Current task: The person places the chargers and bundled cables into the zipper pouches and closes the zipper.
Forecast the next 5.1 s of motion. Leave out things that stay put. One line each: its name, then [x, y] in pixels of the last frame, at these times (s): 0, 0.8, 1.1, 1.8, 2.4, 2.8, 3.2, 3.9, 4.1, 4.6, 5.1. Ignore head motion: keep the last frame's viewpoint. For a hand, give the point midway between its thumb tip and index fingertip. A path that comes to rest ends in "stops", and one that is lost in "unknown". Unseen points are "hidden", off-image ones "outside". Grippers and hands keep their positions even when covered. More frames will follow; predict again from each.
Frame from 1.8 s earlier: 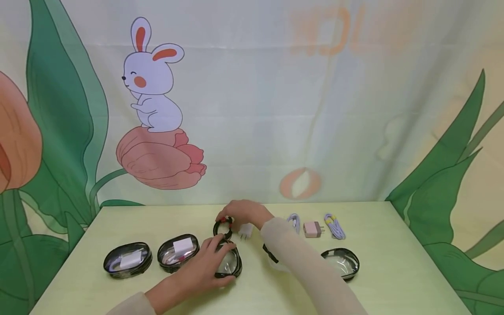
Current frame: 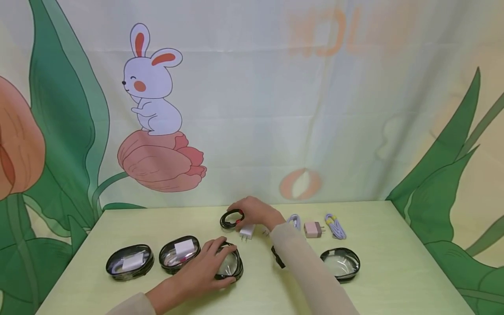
black-rimmed clear zipper pouch: [224, 262] [225, 263] [225, 262] [225, 254] stops
coiled black cable: [232, 219] [234, 220] [237, 217] [241, 221] [235, 241] [232, 249] [231, 252] [231, 256] stops
left hand: [233, 250] [233, 250] [233, 250] [232, 238] [231, 236] [230, 240] stops
right hand: [228, 214] [230, 213] [233, 210] [239, 216] [235, 234] [234, 238] [230, 235] [242, 217] [242, 218] [242, 222] [240, 224]

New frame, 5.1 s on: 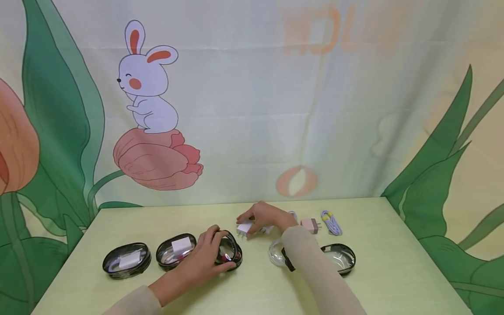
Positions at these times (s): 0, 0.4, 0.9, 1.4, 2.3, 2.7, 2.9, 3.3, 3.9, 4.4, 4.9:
white charger: [245, 227] [244, 226] [242, 225] [242, 219] [236, 244] [229, 247] [229, 250] [229, 250] [229, 252] stops
left hand: [229, 238] [229, 237] [229, 237] [228, 238] [226, 238] [226, 239] [228, 239] [233, 240] [224, 244] [234, 248] [219, 255]
right hand: [237, 222] [237, 221] [236, 221] [236, 216] [229, 234] [228, 234] [228, 232] [231, 221] [232, 226] stops

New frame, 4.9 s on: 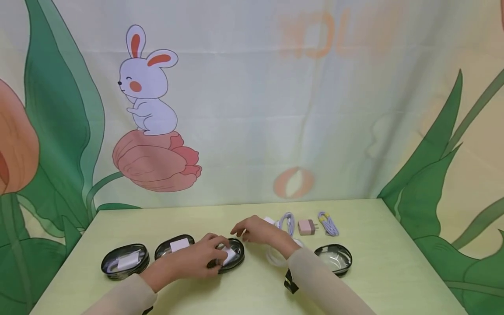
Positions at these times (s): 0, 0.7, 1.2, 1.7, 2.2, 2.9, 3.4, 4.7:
black-rimmed clear zipper pouch: [226, 255] [224, 251] [224, 252] [223, 250] [224, 249] [222, 247] [220, 247] [215, 249]
left hand: [217, 255] [223, 243] [222, 245] [224, 246] [225, 242] [222, 240] stops
right hand: [234, 227] [237, 236] [235, 236] [236, 234] [237, 248] [236, 236] [234, 238] [230, 233]

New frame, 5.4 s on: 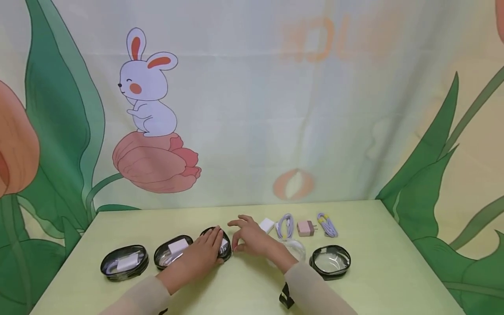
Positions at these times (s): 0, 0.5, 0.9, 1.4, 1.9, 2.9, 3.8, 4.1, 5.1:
white-rimmed clear zipper pouch: [286, 253] [286, 253] [286, 253] [286, 253] [286, 253] [286, 253] [286, 253] [286, 253] [276, 256]
left hand: [221, 237] [217, 242] [217, 238] [218, 237] [220, 236] [214, 236] [221, 244] [241, 247] [265, 253]
right hand: [232, 240] [232, 232] [234, 242] [233, 242] [233, 243] [225, 242] [269, 220] [283, 220] [284, 220]

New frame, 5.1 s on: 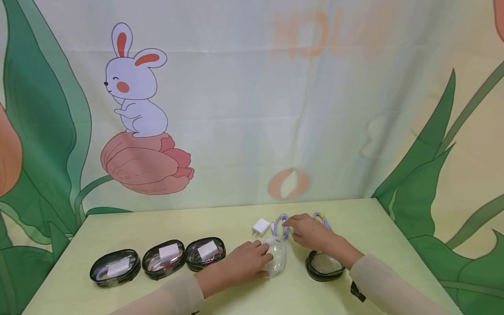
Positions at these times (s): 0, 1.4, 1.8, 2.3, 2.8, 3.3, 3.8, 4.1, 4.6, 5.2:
coiled lavender cable: [280, 227] [279, 227] [278, 225] [277, 221] [276, 219] [277, 216] [277, 214] [277, 214] [278, 220] [275, 241]
left hand: [261, 255] [266, 250] [263, 245] [262, 244] [263, 242] [262, 241] [265, 243] [264, 241] stops
right hand: [280, 220] [273, 217] [270, 218] [270, 217] [269, 216] [272, 216] [270, 211] [268, 209] [269, 214] [267, 231]

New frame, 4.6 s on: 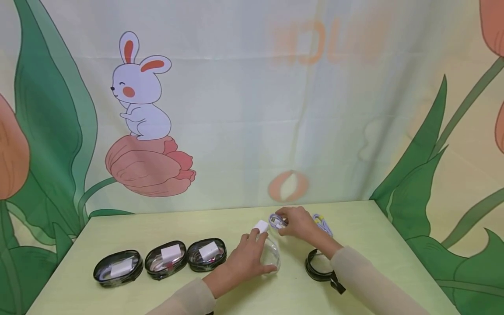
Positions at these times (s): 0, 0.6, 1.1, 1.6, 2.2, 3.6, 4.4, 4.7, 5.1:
coiled lavender cable: [278, 221] [275, 242] [274, 250] [268, 254] [266, 258] stops
left hand: [264, 240] [263, 240] [261, 241] [258, 243] [260, 245] [254, 243] stops
right hand: [269, 216] [267, 232] [265, 239] [259, 238] [255, 242] [252, 220] [252, 223] [252, 219] [255, 218]

